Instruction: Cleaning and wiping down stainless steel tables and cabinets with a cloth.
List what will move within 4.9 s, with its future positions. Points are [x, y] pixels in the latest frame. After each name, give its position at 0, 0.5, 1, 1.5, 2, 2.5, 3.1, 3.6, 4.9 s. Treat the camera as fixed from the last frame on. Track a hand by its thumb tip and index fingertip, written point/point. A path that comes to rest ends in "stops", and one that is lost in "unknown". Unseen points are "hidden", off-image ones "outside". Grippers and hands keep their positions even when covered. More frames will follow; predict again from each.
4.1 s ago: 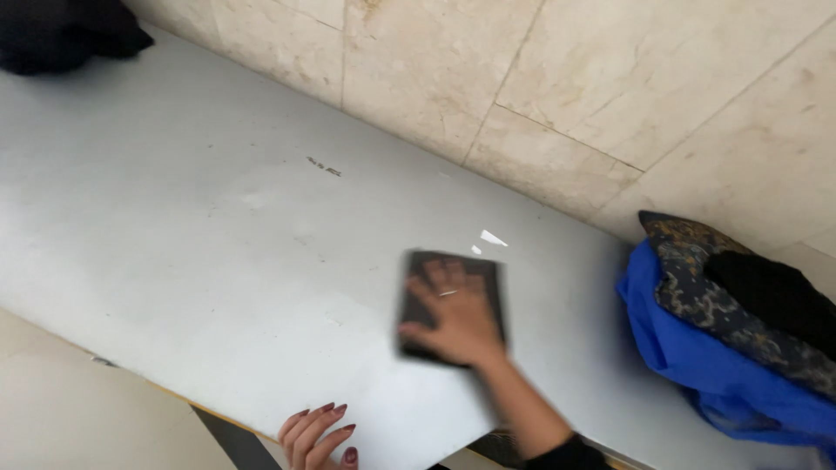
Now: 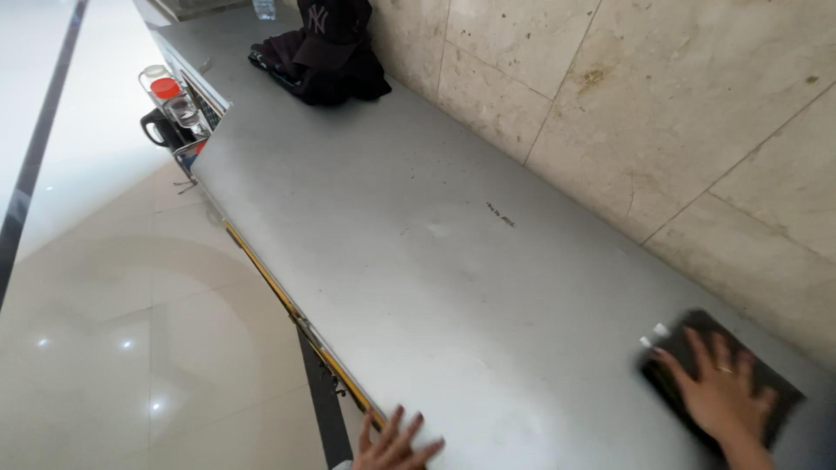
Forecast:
dark grey folded cloth: [721, 388] [542, 440] [326, 314] outside [368, 330] [305, 249] [600, 403] [413, 257] [562, 235]
left hand: [431, 461]/[430, 424] [330, 393]/[340, 356] [287, 359]/[274, 313] [307, 356]/[299, 313] [308, 360]/[299, 318] [309, 358]/[305, 322] [269, 304]/[243, 272] [276, 313]/[241, 273] unknown
right hand: [657, 355]/[694, 329] [486, 421]/[529, 389] [274, 300]/[322, 273] [486, 443]/[546, 430] [317, 315]/[361, 286] [254, 247]/[290, 218] [554, 352]/[603, 350] [366, 245]/[404, 224] [522, 201]/[558, 199]

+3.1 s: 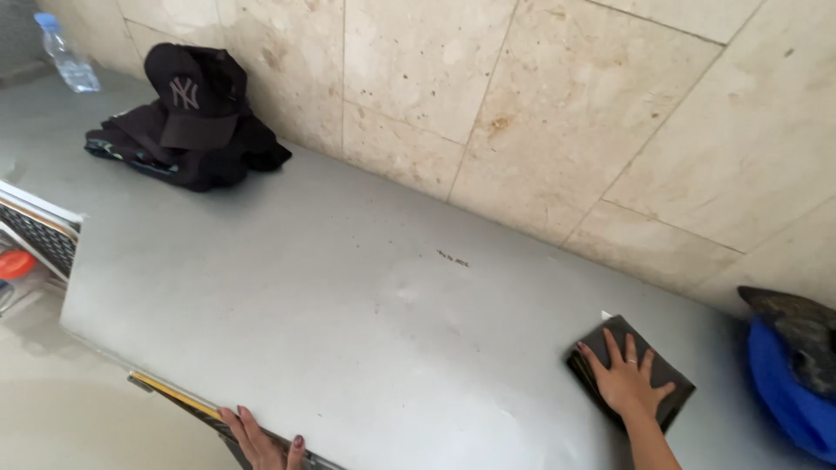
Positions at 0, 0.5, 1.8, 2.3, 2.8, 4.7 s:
dark grey folded cloth: [630, 373] [442, 315] [537, 246] [441, 253] [578, 274] hidden
left hand: [296, 429]/[242, 407] [314, 436]/[249, 411] unknown
right hand: [580, 348]/[606, 329] [395, 322]/[413, 285] [496, 227]/[518, 216] [404, 259]/[415, 230] [536, 308]/[533, 278] unknown

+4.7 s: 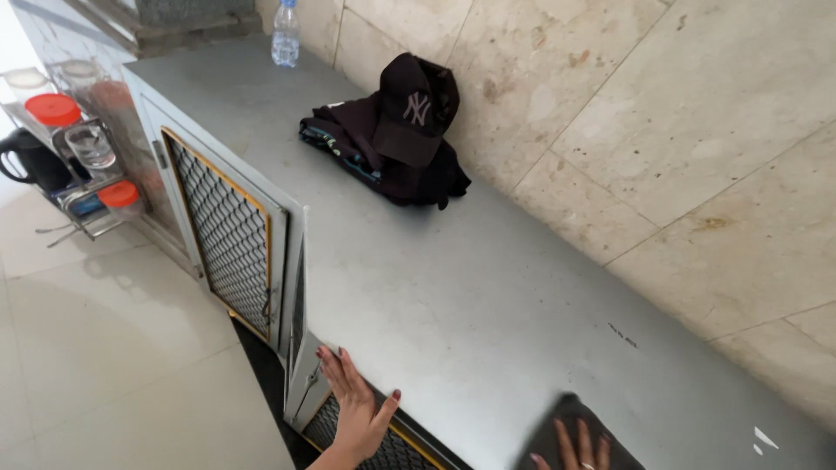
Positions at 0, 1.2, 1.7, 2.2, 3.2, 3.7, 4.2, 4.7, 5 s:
dark grey folded cloth: hidden outside [487, 391] [343, 295] [595, 364] [443, 284] [652, 323] [578, 262] [530, 222]
left hand: [396, 388]/[339, 348] [358, 345]/[321, 314] [343, 345]/[325, 311] [311, 340]/[298, 319] [421, 361]/[418, 321] [400, 368]/[388, 320] [400, 369]/[397, 336] [403, 366]/[403, 339] [401, 368]/[401, 347]

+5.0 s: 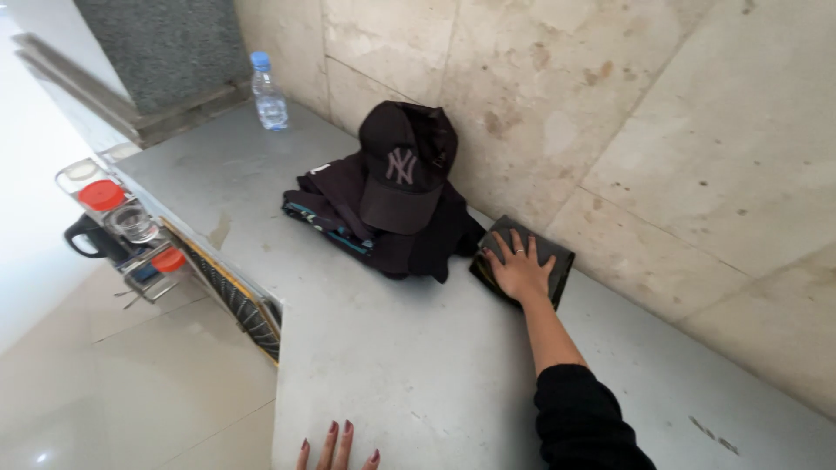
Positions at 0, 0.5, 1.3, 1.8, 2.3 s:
dark grey folded cloth: [522, 264] [534, 273] [460, 358] [304, 310] outside
left hand: [375, 465]/[373, 440] outside/[378, 439] [321, 469]/[341, 455] outside outside/[284, 456]
right hand: [489, 251]/[497, 231] [495, 268]/[508, 241] [415, 338]/[452, 312] [264, 309]/[287, 276] outside/[533, 459]

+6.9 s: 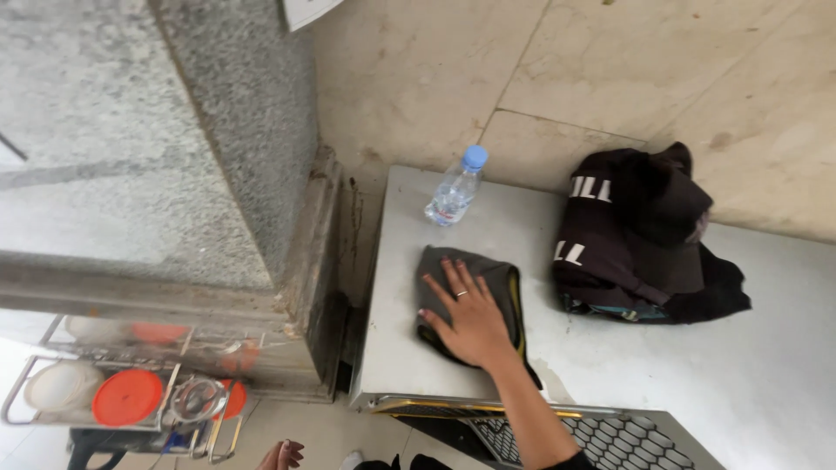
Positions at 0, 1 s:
dark grey folded cloth: [473, 309] [610, 370]
left hand: [285, 433]/[301, 440] [466, 201]/[437, 154]
right hand: [423, 312]/[427, 274] [566, 366]/[572, 334]

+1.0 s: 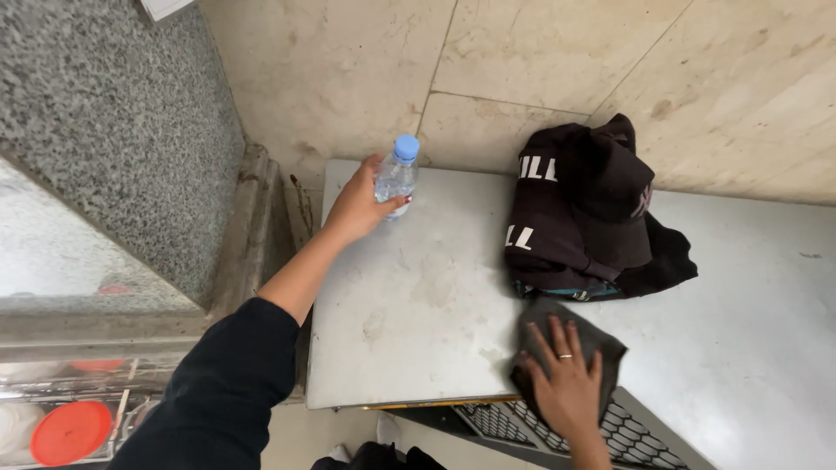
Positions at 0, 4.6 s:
dark grey folded cloth: [566, 359] [337, 223]
plastic water bottle with blue cap: [396, 179] outside
left hand: [406, 199]/[371, 150] outside
right hand: [523, 359]/[527, 325] [286, 238]/[293, 197]

